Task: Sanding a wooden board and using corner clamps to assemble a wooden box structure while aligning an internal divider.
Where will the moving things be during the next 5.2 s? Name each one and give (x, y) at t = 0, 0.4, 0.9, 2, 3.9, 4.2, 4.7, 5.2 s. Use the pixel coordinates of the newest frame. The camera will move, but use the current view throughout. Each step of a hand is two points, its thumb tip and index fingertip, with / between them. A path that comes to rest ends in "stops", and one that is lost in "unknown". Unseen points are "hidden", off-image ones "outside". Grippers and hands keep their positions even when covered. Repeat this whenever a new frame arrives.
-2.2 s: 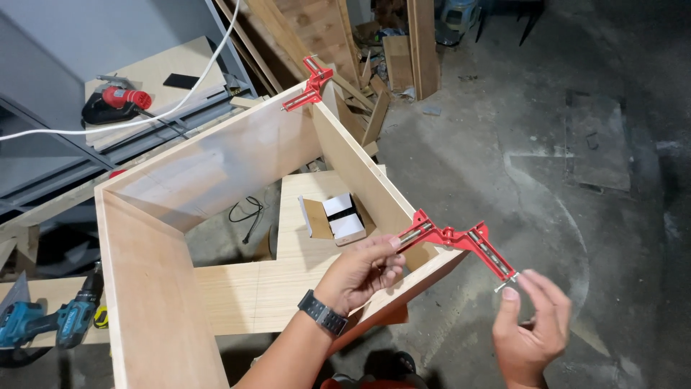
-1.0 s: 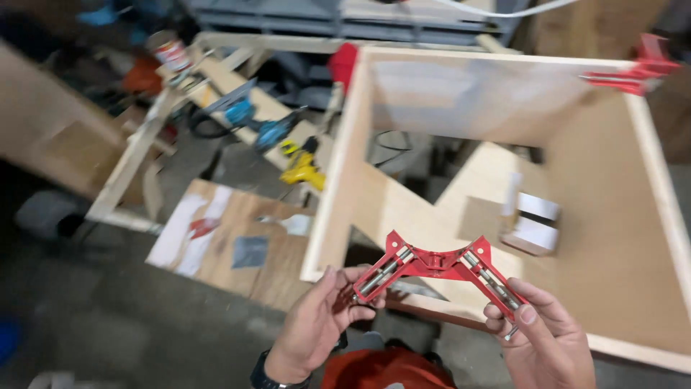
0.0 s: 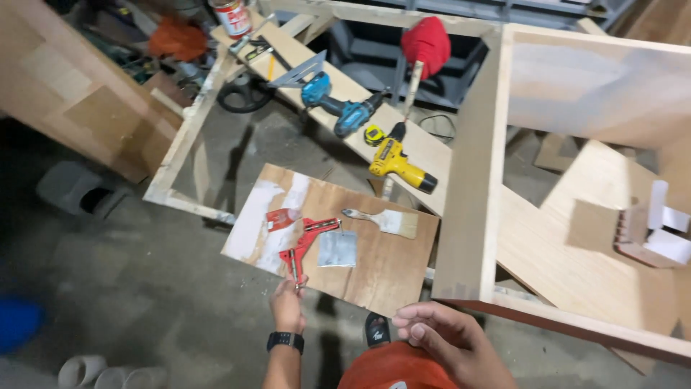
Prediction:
red corner clamp: (302, 242) (300, 243) (328, 234) stops
left hand: (292, 279)/(297, 274) (292, 275)/(281, 273) (364, 246)/(360, 232) outside (630, 336)/(619, 318) outside outside outside
right hand: (414, 329)/(399, 319) (441, 328)/(422, 316) (591, 352)/(564, 334) outside outside outside outside outside

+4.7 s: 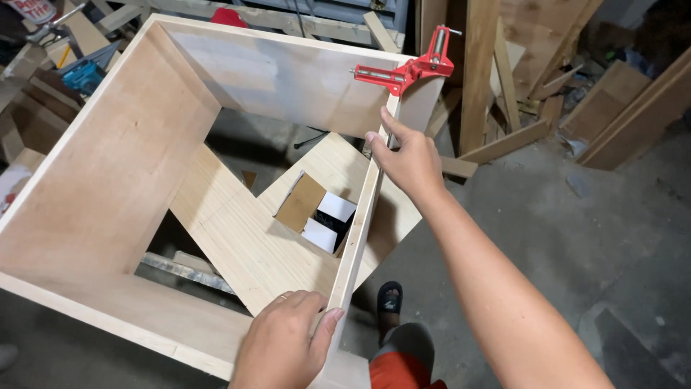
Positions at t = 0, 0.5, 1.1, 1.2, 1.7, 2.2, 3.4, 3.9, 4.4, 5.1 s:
red corner clamp: (411, 70) (411, 70) (411, 70) (411, 70) (411, 70) (411, 75) (402, 85) (396, 91) stops
left hand: (336, 313)/(318, 324) (346, 305)/(330, 322) (352, 295)/(340, 296) (357, 255)/(343, 255) (401, 145)/(372, 141) (383, 63)/(350, 76) (372, 72)/(350, 80) (335, 86)/(338, 93) (340, 83)/(341, 92) (344, 81)/(340, 77)
right hand: (372, 137)/(382, 111) (380, 137)/(381, 116) (398, 141)/(388, 119) (418, 127)/(405, 126) (465, 26)/(444, 34) (457, 45)/(432, 45) (445, 31)/(429, 44) (445, 24)/(438, 45) (432, 41)/(427, 35) (428, 42)/(424, 42)

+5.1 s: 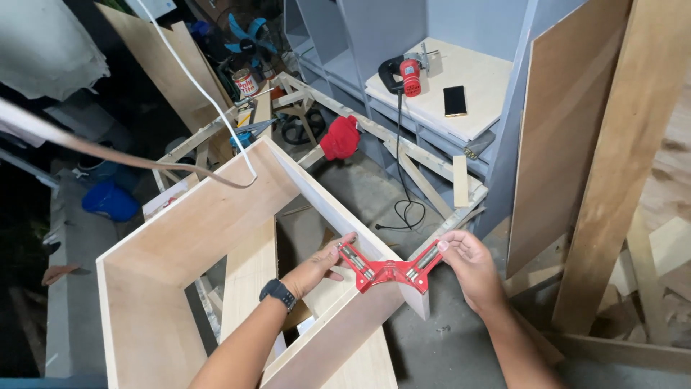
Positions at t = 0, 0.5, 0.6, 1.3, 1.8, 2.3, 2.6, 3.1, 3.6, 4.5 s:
red corner clamp: (390, 271) (391, 272) (390, 271) (394, 271) (393, 271) (371, 290) (334, 360) outside outside (182, 351)
left hand: (339, 246)/(352, 234) (354, 285)/(357, 289) (344, 289)/(362, 265) (352, 252)/(356, 240) (355, 247)/(350, 239) (311, 244)/(322, 236) (287, 292)/(301, 285) outside outside outside
right hand: (437, 243)/(438, 239) (442, 244)/(441, 240) (440, 242)/(440, 240) (440, 243)/(440, 237) (436, 237)/(432, 228) (416, 254)/(407, 259) outside/(361, 359) outside outside outside/(200, 353)

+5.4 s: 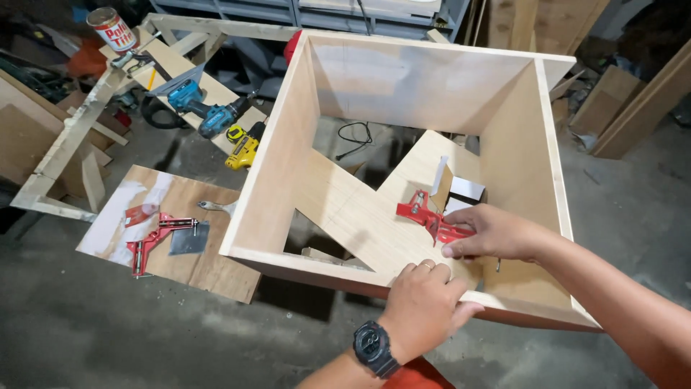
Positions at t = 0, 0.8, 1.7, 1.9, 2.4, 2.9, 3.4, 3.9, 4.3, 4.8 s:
red corner clamp: (153, 236) (153, 236) (153, 236) (153, 236) (153, 236) (145, 240) (135, 234) (143, 226) (104, 220) (337, 182)
red corner clamp: (434, 221) (368, 230) stops
small red bottle: (140, 213) (140, 213) (140, 213) (140, 213) (140, 213) (138, 214) (141, 222) (114, 234) (138, 231) (175, 197)
left hand: (481, 308)/(455, 295) (342, 273)/(326, 277) (208, 294)/(213, 297) (200, 303)/(202, 312) (149, 286)/(153, 294) (112, 219)/(116, 210) (129, 215)/(133, 204) (116, 208)/(116, 219) (140, 212)/(149, 216) (178, 185)/(195, 184)
right hand: (441, 252)/(451, 246) (381, 256)/(380, 238) (236, 254)/(241, 231) (188, 295)/(182, 271) (161, 327)/(165, 317) (145, 250)/(157, 226) (133, 240)/(142, 235) (150, 220)/(149, 224) (107, 223)/(110, 228) (339, 179)/(339, 181)

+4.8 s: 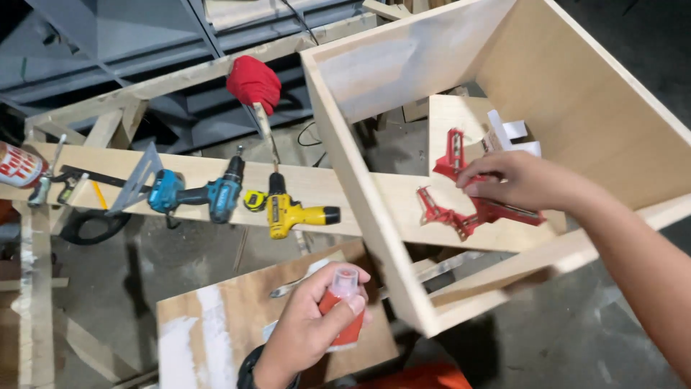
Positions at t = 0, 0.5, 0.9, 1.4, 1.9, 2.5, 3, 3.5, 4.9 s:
red corner clamp: (475, 192) (491, 194) (499, 198) (506, 198) (504, 206) (504, 206) (504, 206) hidden hidden
small red bottle: (341, 311) (476, 179) (456, 199) (476, 182) (459, 191) (436, 203) (436, 203) hidden hidden
flat metal scraper blades: (289, 334) (289, 334) (289, 334) (289, 334) (289, 334) (291, 334) (260, 361) outside outside
paintbrush: (302, 279) (302, 279) (302, 279) (302, 279) (302, 279) (302, 279) (319, 276) (210, 365) outside
left hand: (360, 298)/(365, 284) (483, 189)/(483, 174) (458, 181)/(446, 181) (484, 167)/(467, 165) (280, 266)/(281, 269) (297, 356)/(271, 330) (250, 363)/(251, 347) outside outside
right hand: (470, 188)/(460, 190) (495, 200)/(488, 202) (499, 205)/(491, 206) (493, 202)/(486, 201) (426, 223)/(403, 217) (272, 282)/(276, 273) (296, 290)/(293, 289) (213, 372)/(201, 362) outside

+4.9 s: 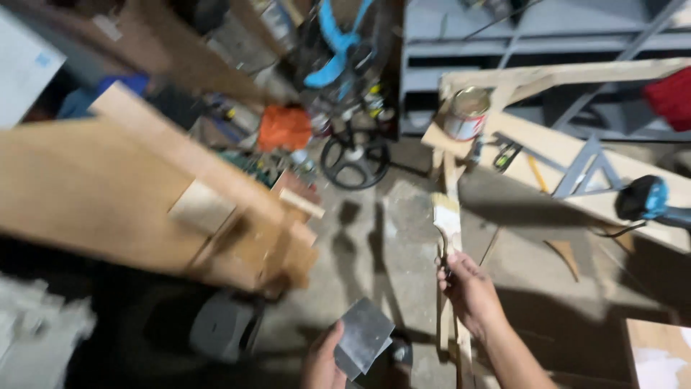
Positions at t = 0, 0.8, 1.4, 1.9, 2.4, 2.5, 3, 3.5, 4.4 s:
flat metal scraper blades: (362, 337) (433, 206) (481, 160) (480, 148) (476, 133) (476, 131) (492, 159) (526, 172) (538, 151)
paintbrush: (446, 227) (429, 189) (466, 132) (478, 120) (483, 110) (484, 108) (500, 139) (525, 147) (537, 136)
yellow pencil: (537, 174) (537, 174) (533, 165) (508, 140) (541, 110) (574, 108) (562, 206) (577, 218) (563, 225)
combination square with black head: (510, 150) (510, 150) (510, 150) (520, 142) (550, 111) (577, 106) (589, 191) (592, 191) (596, 198)
left hand: (339, 323)/(350, 319) (428, 185)/(443, 189) (473, 137)/(470, 146) (479, 130)/(475, 137) (479, 120)/(482, 129) (480, 117)/(483, 129) (508, 141)/(497, 149) (539, 158)/(529, 165) (537, 137)/(532, 147)
right hand: (449, 257)/(447, 257) (417, 236)/(422, 230) (536, 182)/(535, 170) (494, 142)/(521, 140) (534, 111)/(556, 104) (568, 104)/(583, 96) (598, 194)/(593, 194) (601, 190)/(589, 207) (590, 204)/(586, 210)

